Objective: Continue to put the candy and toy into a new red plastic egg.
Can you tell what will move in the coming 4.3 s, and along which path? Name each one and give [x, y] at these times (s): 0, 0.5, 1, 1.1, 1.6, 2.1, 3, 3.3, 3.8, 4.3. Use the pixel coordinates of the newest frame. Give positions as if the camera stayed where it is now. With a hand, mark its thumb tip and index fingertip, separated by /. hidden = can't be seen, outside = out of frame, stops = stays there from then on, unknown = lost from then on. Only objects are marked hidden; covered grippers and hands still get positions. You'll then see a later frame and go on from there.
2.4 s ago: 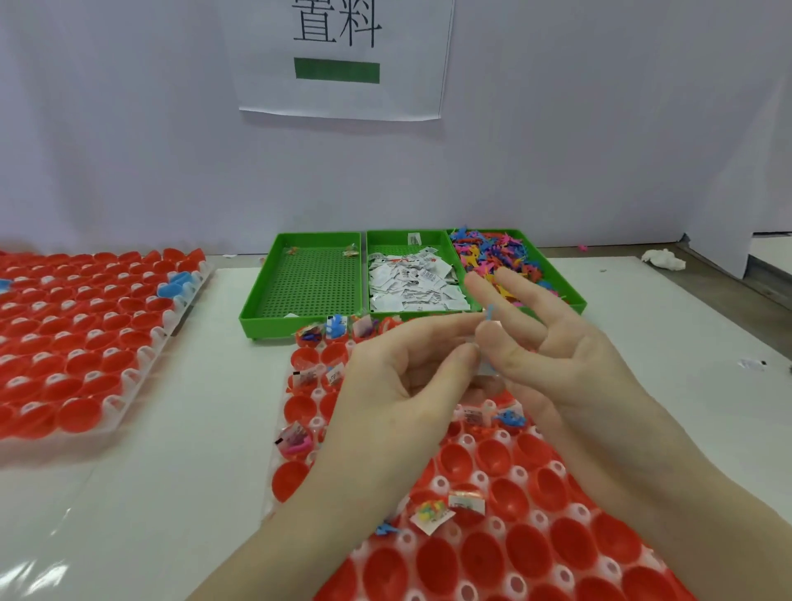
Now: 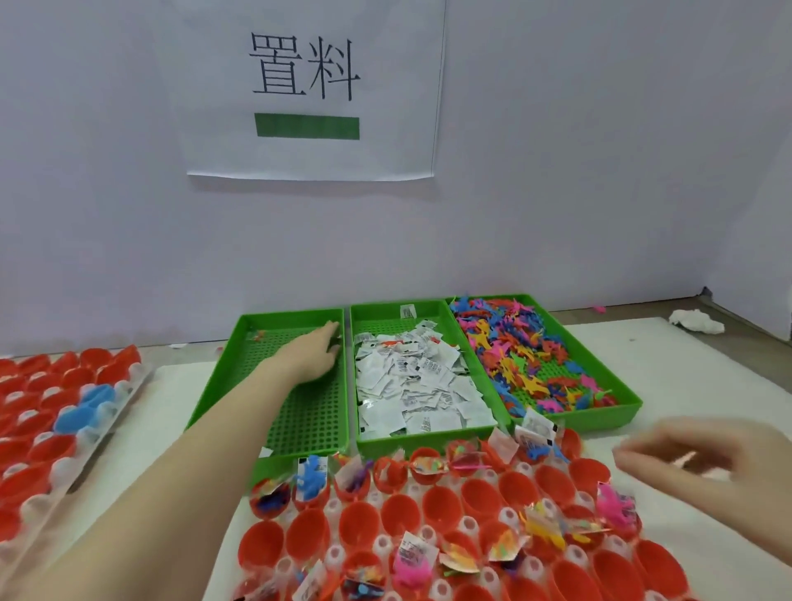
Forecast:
yellow plastic toy figure: hidden [538, 382] [553, 337] [544, 338] [516, 341] [484, 344] [488, 420] [519, 458] [587, 510] hidden
small white printed packet: hidden hidden hidden hidden hidden [451, 365] [382, 488] [418, 528] [471, 559] outside
orange candy in clear wrapper: hidden hidden [311, 397] [308, 388] [275, 408] hidden hidden hidden hidden hidden
yellowish candy in clear wrapper: hidden hidden [320, 403] [330, 391] stops

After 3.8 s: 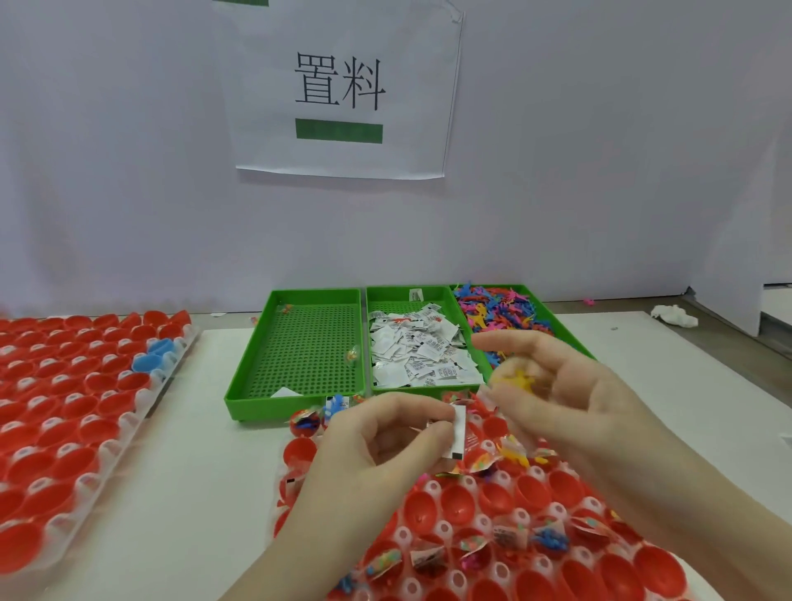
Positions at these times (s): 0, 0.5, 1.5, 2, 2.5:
yellow plastic toy figure: [517, 380] [541, 511] [606, 588] outside hidden
small white printed packet: [453, 431] [502, 477] [600, 600] outside hidden
left hand: [455, 433]/[471, 436] [527, 515]/[545, 453] [585, 575]/[589, 521] outside outside
right hand: [465, 399]/[457, 349] [541, 493]/[513, 415] [584, 560]/[571, 538] outside outside

